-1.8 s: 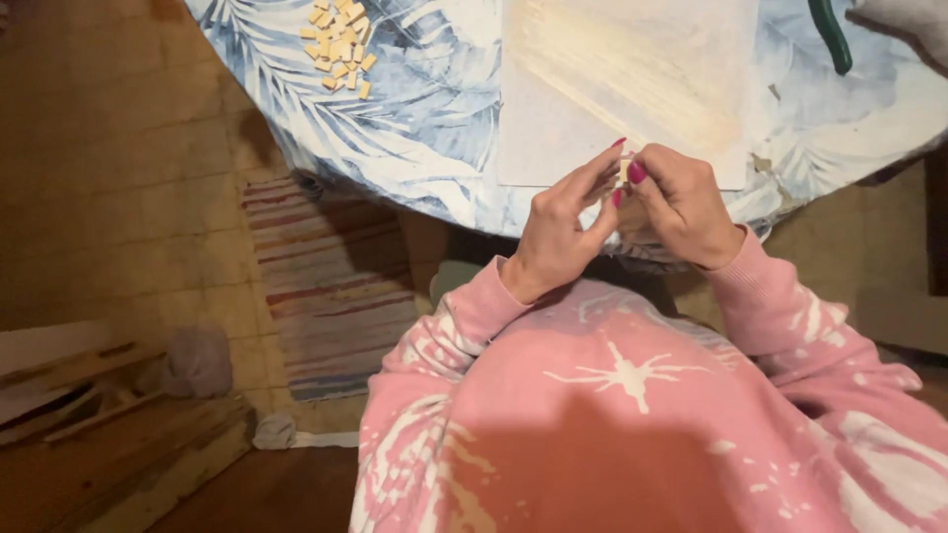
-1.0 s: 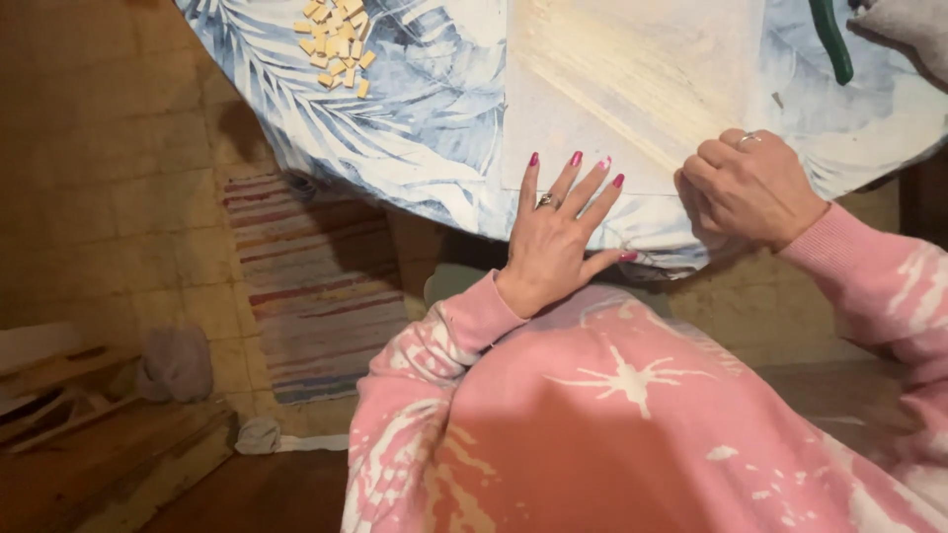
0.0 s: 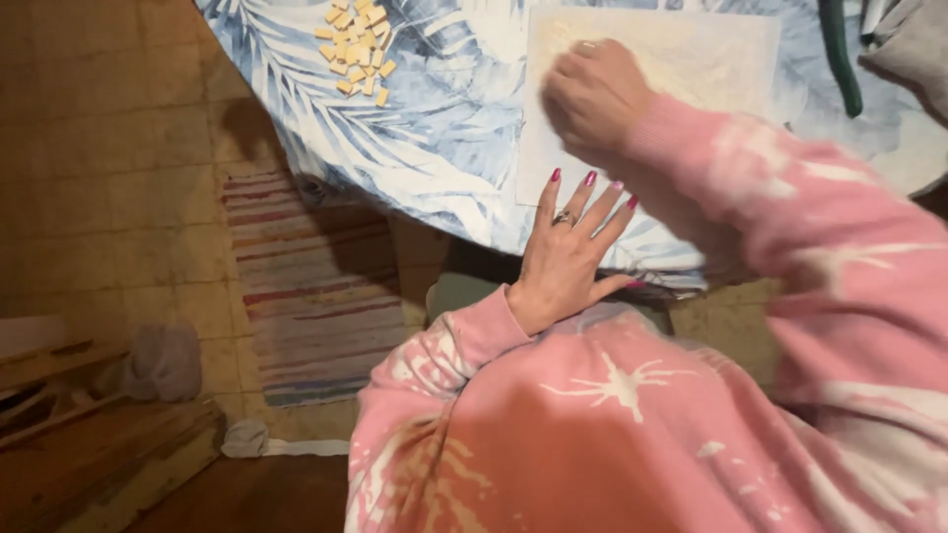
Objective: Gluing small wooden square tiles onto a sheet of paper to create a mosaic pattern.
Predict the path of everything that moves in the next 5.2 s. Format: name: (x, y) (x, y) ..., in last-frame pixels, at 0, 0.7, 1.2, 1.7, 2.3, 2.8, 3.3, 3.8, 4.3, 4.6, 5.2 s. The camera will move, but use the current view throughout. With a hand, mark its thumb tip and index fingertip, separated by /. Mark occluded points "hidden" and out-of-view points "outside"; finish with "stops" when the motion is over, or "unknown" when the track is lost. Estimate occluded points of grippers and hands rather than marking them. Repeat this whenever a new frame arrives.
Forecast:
small yellow wooden tile: hidden (635, 183) (621, 184) (636, 181) (640, 203) (642, 200) hidden hidden hidden hidden hidden
left hand: (628, 284)/(631, 204) (628, 212)/(640, 155) (617, 210)/(626, 159) (629, 218)/(630, 166) (631, 226)/(637, 176) (632, 227)/(636, 180) (651, 261)/(642, 197) (645, 283)/(645, 208) (643, 289)/(643, 208) stops
right hand: (552, 104)/(562, 103) (644, 179)/(632, 182) (628, 180)/(623, 190) (648, 182)/(641, 198) (652, 181)/(647, 200) (649, 197)/(641, 208) (679, 192)/(684, 190) (599, 128)/(605, 128) (708, 204)/(713, 203) (577, 128)/(584, 123) (593, 138)/(601, 134)

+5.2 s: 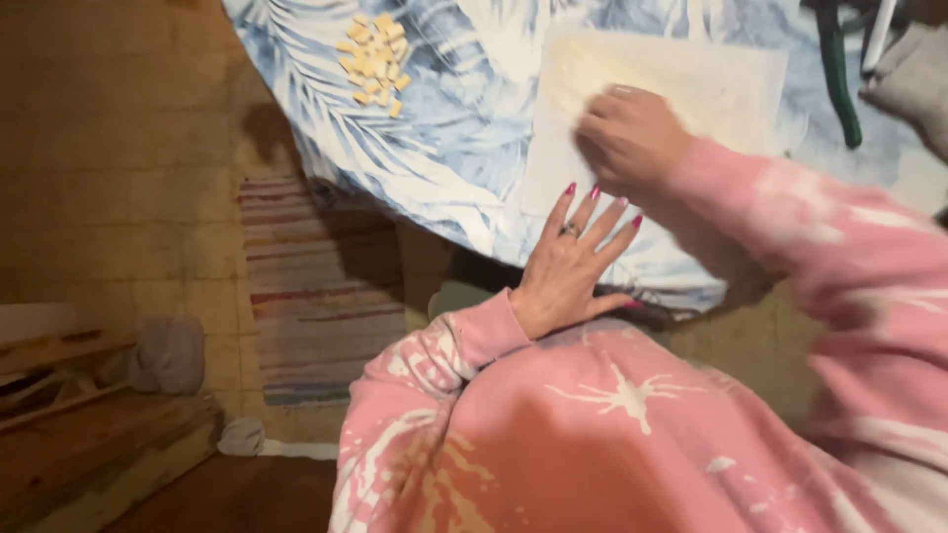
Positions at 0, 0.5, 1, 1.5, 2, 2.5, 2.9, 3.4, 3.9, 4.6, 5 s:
left hand: (629, 301)/(636, 220) (630, 309)/(635, 219) (626, 309)/(636, 222) (632, 300)/(638, 218) (632, 303)/(640, 218) (646, 294)/(639, 211) (647, 226)/(656, 173) (638, 221)/(653, 178) (638, 222)/(652, 183) (638, 223)/(641, 193) (637, 221)/(641, 193)
right hand: (588, 146)/(597, 143) (700, 218)/(705, 215) (688, 208)/(692, 201) (672, 186)/(669, 178) (598, 155)/(605, 148) (711, 235)/(727, 235) (660, 195)/(661, 202) (658, 196)/(656, 206) (656, 208)/(653, 214) (672, 195)/(659, 211) (651, 210)/(652, 219)

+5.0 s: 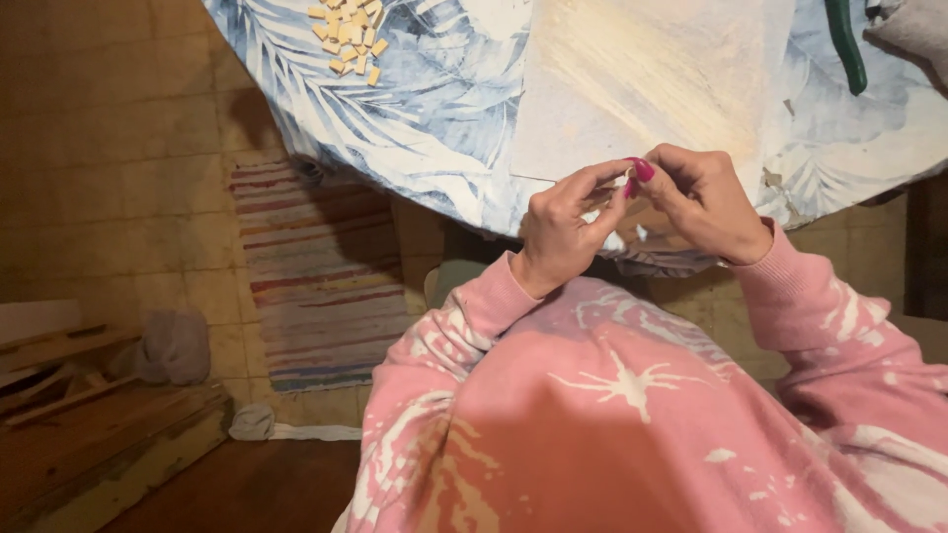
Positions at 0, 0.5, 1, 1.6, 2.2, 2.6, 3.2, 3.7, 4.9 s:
left hand: (623, 190)/(626, 160) (624, 196)/(622, 155) (637, 246)/(627, 169) (636, 261)/(626, 172) (634, 268)/(625, 175) (636, 270)/(627, 176) (635, 270)/(626, 178) (634, 272)/(622, 177) (629, 203)/(636, 149)
right hand: (638, 177)/(640, 187) (640, 175)/(636, 182) (690, 180)/(694, 174) (690, 178)/(683, 169) (649, 145)/(651, 146) (603, 104)/(609, 110) (640, 147)/(645, 148) (687, 178)/(691, 179) (653, 167)/(648, 181)

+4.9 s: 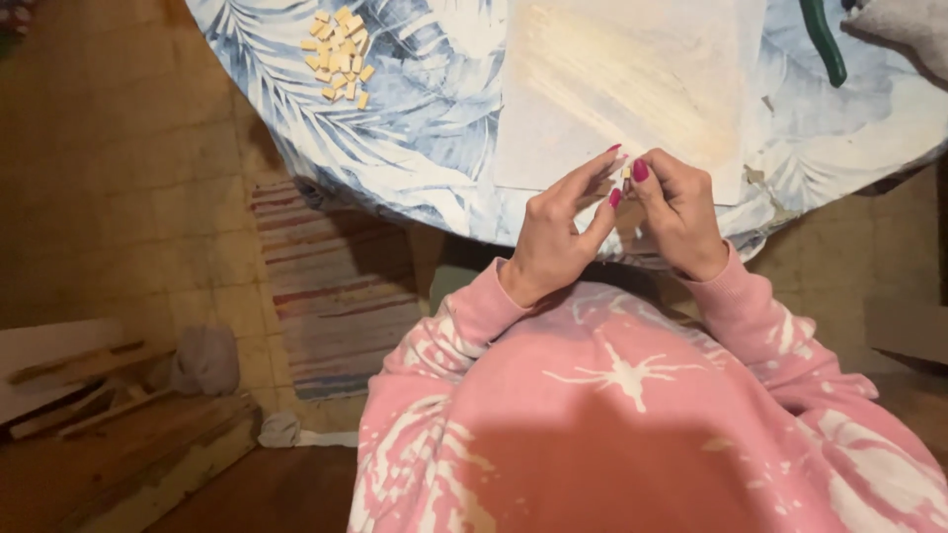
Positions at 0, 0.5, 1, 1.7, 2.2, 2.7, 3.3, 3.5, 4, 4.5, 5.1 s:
left hand: (610, 203)/(613, 150) (623, 222)/(630, 159) (620, 204)/(635, 163) (620, 202)/(627, 170) (616, 200)/(624, 172) (619, 223)/(617, 174) (629, 270)/(627, 192) (628, 272)/(628, 191) stops
right hand: (634, 167)/(632, 181) (641, 163)/(642, 176) (643, 179)/(648, 186) (633, 184)/(639, 194) (633, 179)/(632, 195) (644, 184)/(641, 195) (576, 116)/(582, 118) (568, 107)/(576, 106) (563, 99)/(567, 98) (673, 179)/(676, 178) (682, 193)/(685, 192)

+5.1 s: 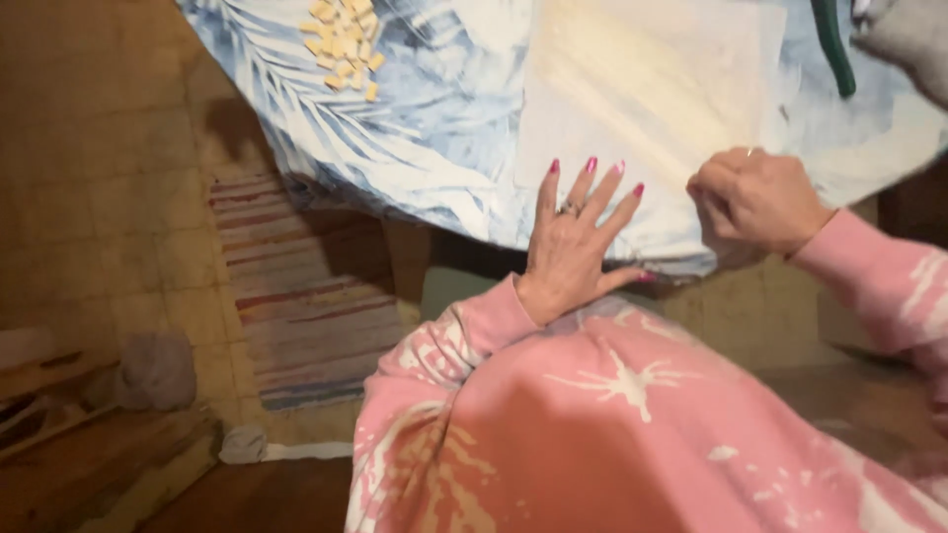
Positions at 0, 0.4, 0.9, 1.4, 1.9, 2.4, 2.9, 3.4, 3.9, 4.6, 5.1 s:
small yellow wooden tile: hidden hidden hidden hidden hidden hidden (652, 189) (648, 189) (653, 191) (635, 11) outside
left hand: (642, 278)/(641, 192) (642, 275)/(643, 191) (639, 274)/(644, 189) (641, 272)/(645, 191) (641, 277)/(646, 192) (647, 243)/(639, 171) (614, 205)/(624, 162) (612, 207)/(620, 163) (627, 213)/(629, 165) (630, 201)/(632, 135) (579, 142)/(590, 99)
right hand: (697, 193)/(700, 192) (577, 87)/(584, 89) (700, 167)/(704, 173) (717, 187)/(724, 180) (567, 58)/(582, 63) (678, 166)/(680, 177) (636, 173)/(625, 187) (654, 197)/(624, 192) (644, 184)/(623, 200) (646, 177)/(631, 173) outside

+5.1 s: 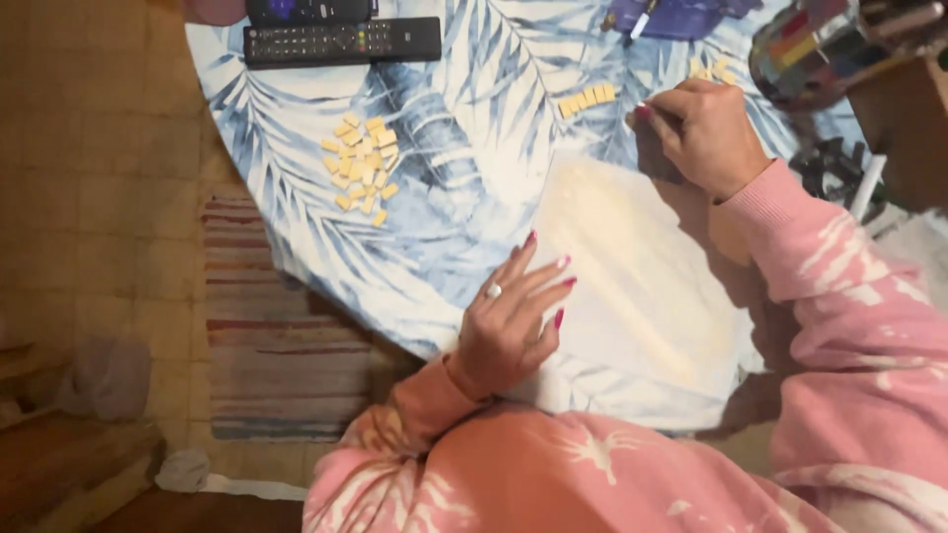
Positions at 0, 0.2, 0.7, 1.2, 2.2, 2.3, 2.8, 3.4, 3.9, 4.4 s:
small yellow wooden tile: (630, 118) (632, 73) (620, 82) (600, 80) (594, 72) (594, 73) (605, 90) stops
small yellow wooden tile: (379, 218) (379, 218) (379, 218) (379, 218) (379, 218) (379, 218) (379, 218) (379, 218) (366, 201) (384, 222)
left hand: (551, 313)/(567, 281) (544, 305)/(560, 278) (541, 310)/(559, 278) (538, 305)/(556, 275) (541, 304)/(558, 276) (541, 303)/(558, 275) (538, 313)/(556, 284) (355, 252)/(324, 245) (361, 222)/(347, 217) (394, 244)/(364, 231)
right hand: (653, 111)/(654, 104) (647, 89)/(659, 90) (649, 103)/(656, 93) (614, 119)/(618, 91) (612, 113)/(610, 84) (612, 113)/(610, 84) (673, 214)/(676, 192) (649, 356)/(652, 346) (619, 374)/(618, 367) (542, 348)/(529, 329)

